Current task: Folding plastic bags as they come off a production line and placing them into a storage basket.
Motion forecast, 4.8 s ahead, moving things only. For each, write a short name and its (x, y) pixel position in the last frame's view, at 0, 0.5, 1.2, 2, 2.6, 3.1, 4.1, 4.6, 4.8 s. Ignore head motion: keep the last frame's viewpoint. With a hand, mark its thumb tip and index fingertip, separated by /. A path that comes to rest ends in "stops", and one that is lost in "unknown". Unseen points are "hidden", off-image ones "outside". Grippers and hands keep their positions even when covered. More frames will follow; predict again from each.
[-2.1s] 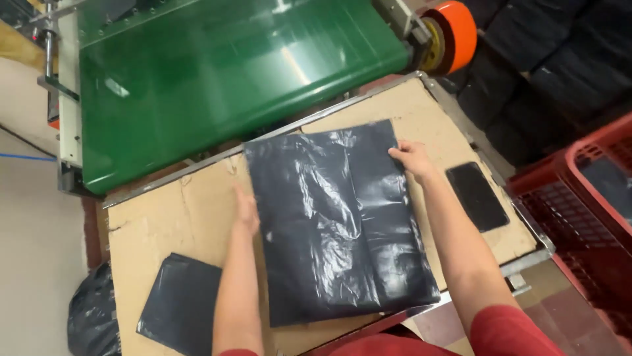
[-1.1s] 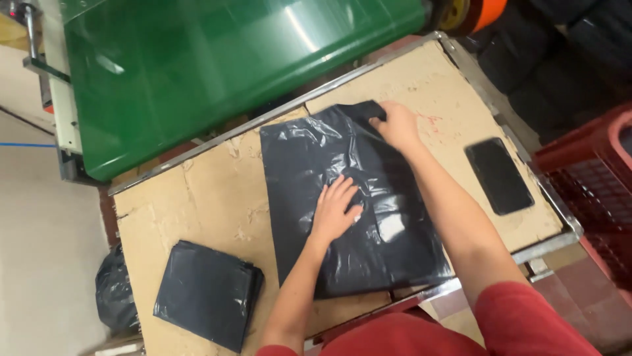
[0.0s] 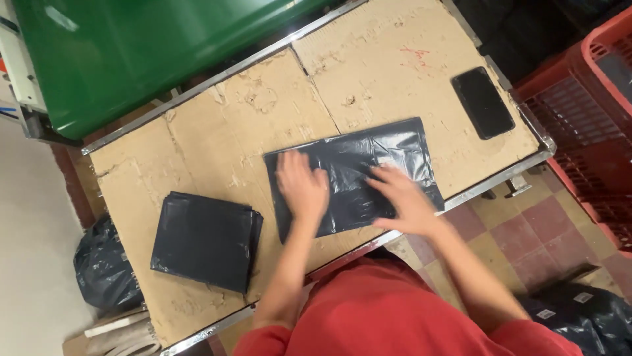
black plastic bag: (354, 180) (353, 179) (354, 189) (398, 186) (332, 233) (193, 251) outside (613, 99) outside
left hand: (314, 171)/(302, 157) (340, 173)/(325, 145) (356, 244)/(348, 239) (347, 175)/(339, 181) (288, 246)/(279, 245) (162, 233)/(152, 235) (351, 179)/(345, 164) (260, 172)/(255, 172) (226, 146)/(226, 147)
right hand: (371, 230)/(371, 186) (348, 165)/(355, 137) (353, 247)/(346, 227) (427, 218)/(424, 218) (357, 205)/(366, 189) (233, 243)/(239, 236) outside outside (535, 44)/(537, 35)

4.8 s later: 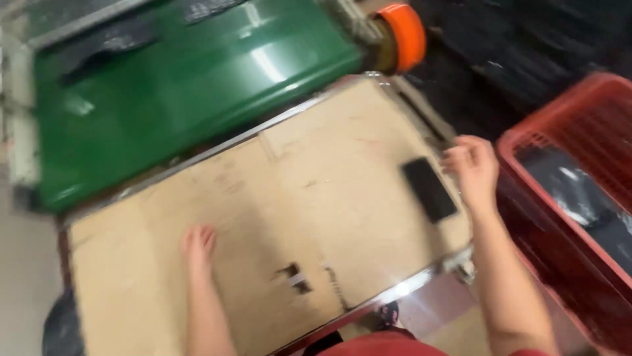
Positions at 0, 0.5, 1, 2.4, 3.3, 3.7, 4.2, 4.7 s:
black plastic bag: (109, 47) (109, 47) (66, 205) (135, 307) (135, 301) (134, 298) (112, 313) (138, 292)
black plastic bag: (212, 8) (212, 8) (231, 130) (316, 164) stops
left hand: (198, 230)/(199, 230) (126, 199)/(153, 192) (98, 289)/(110, 276) outside outside (216, 333)/(216, 326) outside (162, 305)/(141, 294)
right hand: (458, 155)/(459, 147) (297, 118)/(299, 131) (304, 216)/(302, 220) (258, 286)/(260, 267) (274, 297)/(281, 294) (264, 291)/(270, 287) (229, 334)/(229, 326) (198, 253)/(192, 235)

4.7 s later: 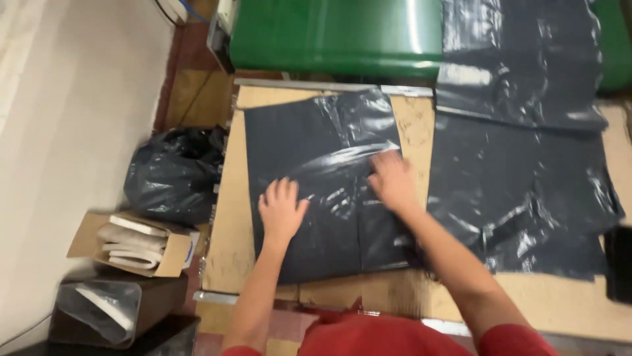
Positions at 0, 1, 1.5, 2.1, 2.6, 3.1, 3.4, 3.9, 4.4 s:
black plastic bag: (328, 188) (329, 230) (336, 229) (346, 227) (341, 220) (343, 256) (348, 241) (314, 246) (314, 246)
black plastic bag: (518, 138) (518, 138) (518, 138) (518, 138) (518, 138) (518, 138) (518, 138) (507, 144) (526, 152)
left hand: (311, 205)/(300, 185) (245, 182)/(262, 191) (304, 184)/(301, 173) (288, 191)/(282, 185) (301, 265)/(282, 233) (315, 242)/(321, 256) (294, 222)/(293, 225) (426, 279)/(415, 239) (509, 315)/(504, 301)
right hand: (365, 179)/(368, 159) (399, 245)/(394, 241) (378, 186)/(375, 178) (375, 177)/(378, 168) (376, 199)/(388, 171) (340, 312)/(335, 295) (392, 270)/(381, 275) (599, 231)/outside outside

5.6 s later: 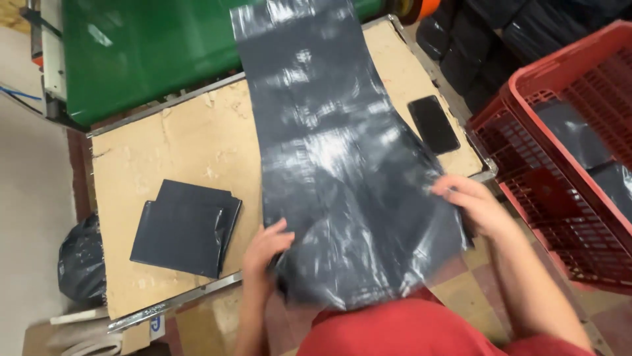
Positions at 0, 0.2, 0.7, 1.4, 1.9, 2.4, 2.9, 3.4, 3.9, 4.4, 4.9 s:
black plastic bag: (336, 163) (353, 196) (322, 137) (327, 139) (329, 159) (330, 163) (333, 159) (333, 161) (332, 168) (357, 165) (359, 162)
left hand: (282, 243)/(292, 241) (248, 299)/(266, 280) (237, 75)/(235, 86) (336, 126)/(327, 104) (246, 119)/(280, 120) (268, 141)/(255, 136) (314, 175)/(292, 153) (305, 169)/(283, 145) (326, 214)/(319, 214) (314, 161)/(306, 167) (327, 142)/(320, 140)
right hand: (445, 196)/(433, 188) (508, 204)/(490, 192) (368, 64)/(364, 58) (347, 61)/(359, 55) (385, 133)/(378, 124) (397, 177)/(389, 163) (350, 164)/(358, 133) (342, 131)/(356, 104) (328, 219)/(319, 202) (380, 174)/(377, 183) (365, 137)/(371, 108)

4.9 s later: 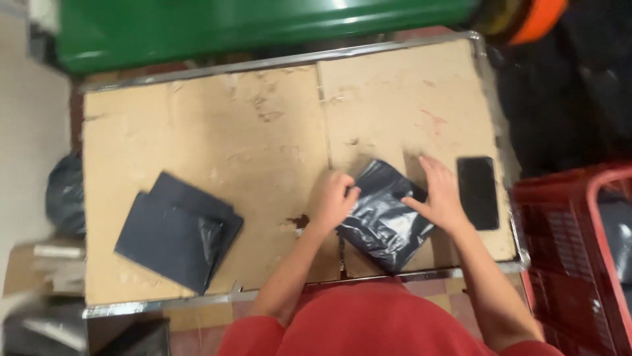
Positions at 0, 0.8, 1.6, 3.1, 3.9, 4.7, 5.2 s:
black plastic bag: (179, 233) (167, 234) (136, 249) hidden hidden hidden hidden
black plastic bag: (385, 215) (345, 219) (154, 235) (338, 240) (584, 236) hidden hidden
black plastic bag: hidden hidden hidden hidden hidden outside (131, 11)
left hand: (357, 191)/(350, 186) (141, 219)/(136, 217) (109, 230)/(109, 228) (305, 242)/(281, 201) (311, 234)/(313, 230) (172, 79)/(196, 82) (146, 108)/(163, 117)
right hand: (402, 199)/(420, 167) (369, 207)/(374, 203) (155, 216)/(154, 216) (389, 262)/(388, 256) (597, 264)/(602, 268) (340, 65)/(331, 72) (339, 70)/(339, 75)

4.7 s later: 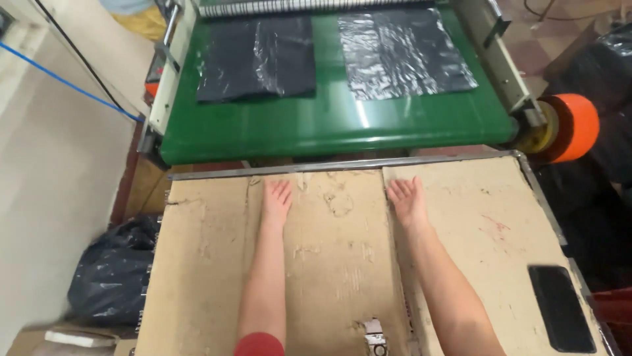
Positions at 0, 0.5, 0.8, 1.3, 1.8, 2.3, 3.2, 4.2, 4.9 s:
black plastic bag: (257, 57) (252, 128) (238, 210) outside (235, 279) (226, 274) (224, 271) (237, 280) (242, 282)
black plastic bag: (405, 52) (415, 110) (419, 190) (428, 212) stops
left hand: (265, 179)/(279, 181) (240, 202)/(249, 211) (211, 306)/(220, 295) outside (158, 340)/(139, 325) (180, 352)/(182, 351) (188, 352)/(184, 343) (180, 347)/outside (274, 286)/(261, 256)
right hand: (417, 177)/(405, 181) (420, 181)/(414, 184) (393, 330)/(389, 330) outside (307, 255)/(321, 247) (324, 312)/(338, 290) (325, 314)/(334, 308) (344, 313)/(349, 317) (285, 223)/(283, 201)

